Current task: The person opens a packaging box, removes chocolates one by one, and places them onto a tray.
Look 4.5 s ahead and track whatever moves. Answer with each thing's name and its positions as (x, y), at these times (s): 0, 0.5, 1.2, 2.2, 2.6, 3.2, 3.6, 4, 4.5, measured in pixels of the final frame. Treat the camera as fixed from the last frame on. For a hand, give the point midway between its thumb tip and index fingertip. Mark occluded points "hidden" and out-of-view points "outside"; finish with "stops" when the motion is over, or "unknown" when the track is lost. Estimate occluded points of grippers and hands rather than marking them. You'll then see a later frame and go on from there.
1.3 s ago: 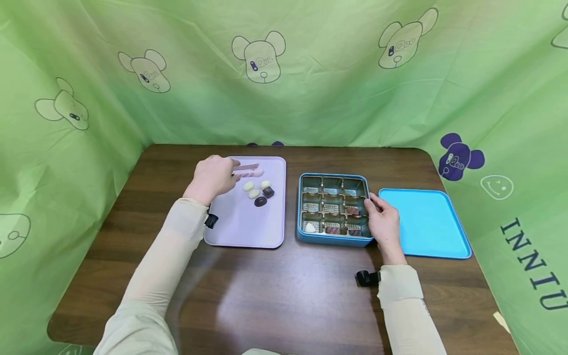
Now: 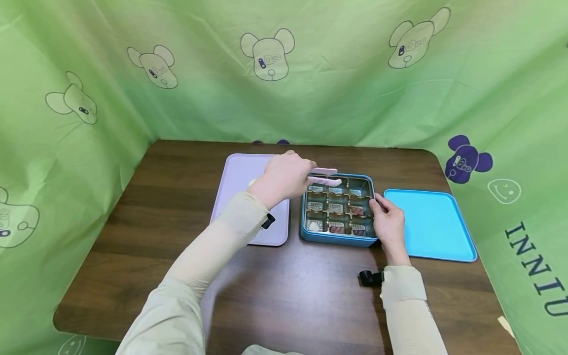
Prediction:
pink plastic tongs: (320, 177) (336, 185) (352, 202) hidden hidden hidden hidden hidden (364, 207)
left hand: (327, 175) (340, 184) (357, 200) (376, 205) (376, 206) (378, 210) (376, 210) stops

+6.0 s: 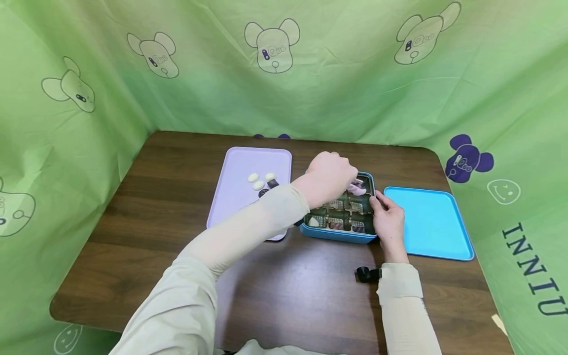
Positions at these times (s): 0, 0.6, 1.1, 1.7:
pink plastic tongs: (354, 185) (339, 179) (318, 165) hidden
brown rectangular chocolate: (359, 184) (346, 180) (325, 166) hidden
left hand: (359, 181) (343, 174) (321, 164) unknown

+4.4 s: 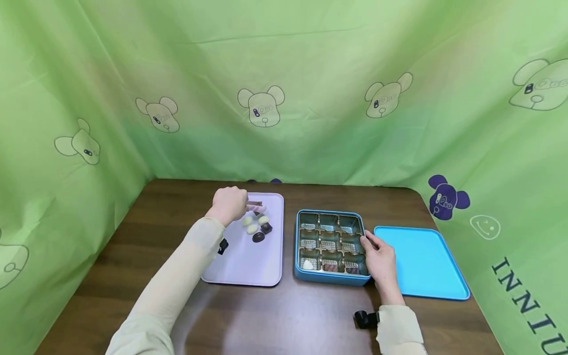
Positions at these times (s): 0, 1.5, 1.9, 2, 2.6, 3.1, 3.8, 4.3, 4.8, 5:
pink plastic tongs: (252, 206) (251, 212) (252, 207) (255, 205) (272, 204) (285, 211) (298, 236) (300, 250) (303, 259) (303, 259)
left hand: (261, 208) (261, 215) (262, 210) (263, 209) (283, 206) (296, 213) (306, 235) (306, 249) (305, 258) (306, 257)

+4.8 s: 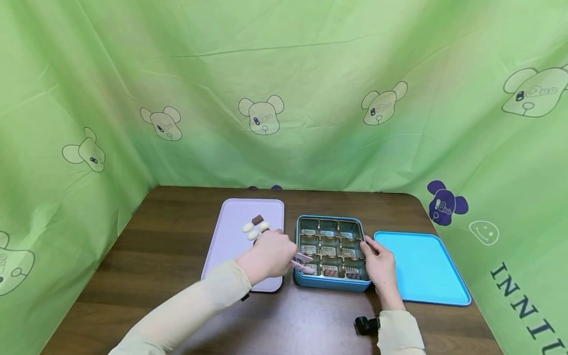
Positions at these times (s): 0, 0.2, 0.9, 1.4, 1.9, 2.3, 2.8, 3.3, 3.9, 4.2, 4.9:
left hand: (303, 261) (304, 260) (306, 262) (308, 260) (307, 262) (309, 263) (316, 262) (322, 259) (320, 258) stops

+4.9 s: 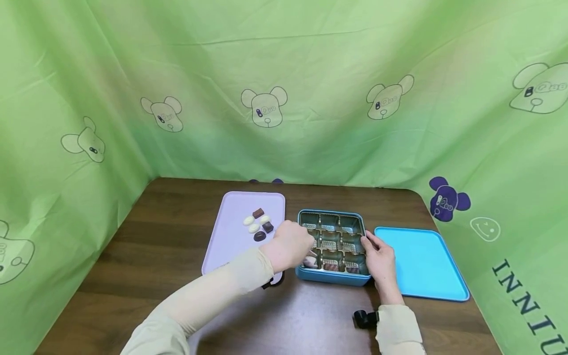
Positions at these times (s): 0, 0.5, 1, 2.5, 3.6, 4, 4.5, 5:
pink plastic tongs: (310, 258) (306, 248) (295, 232) (257, 232) (258, 237) (276, 224) (311, 239) (326, 257)
white teardrop chocolate: (311, 260) (312, 252) (304, 235) (265, 235) (265, 243) stops
left hand: (318, 252) (311, 243) (299, 231) (266, 233) (266, 237) (285, 227) (318, 241) (332, 255)

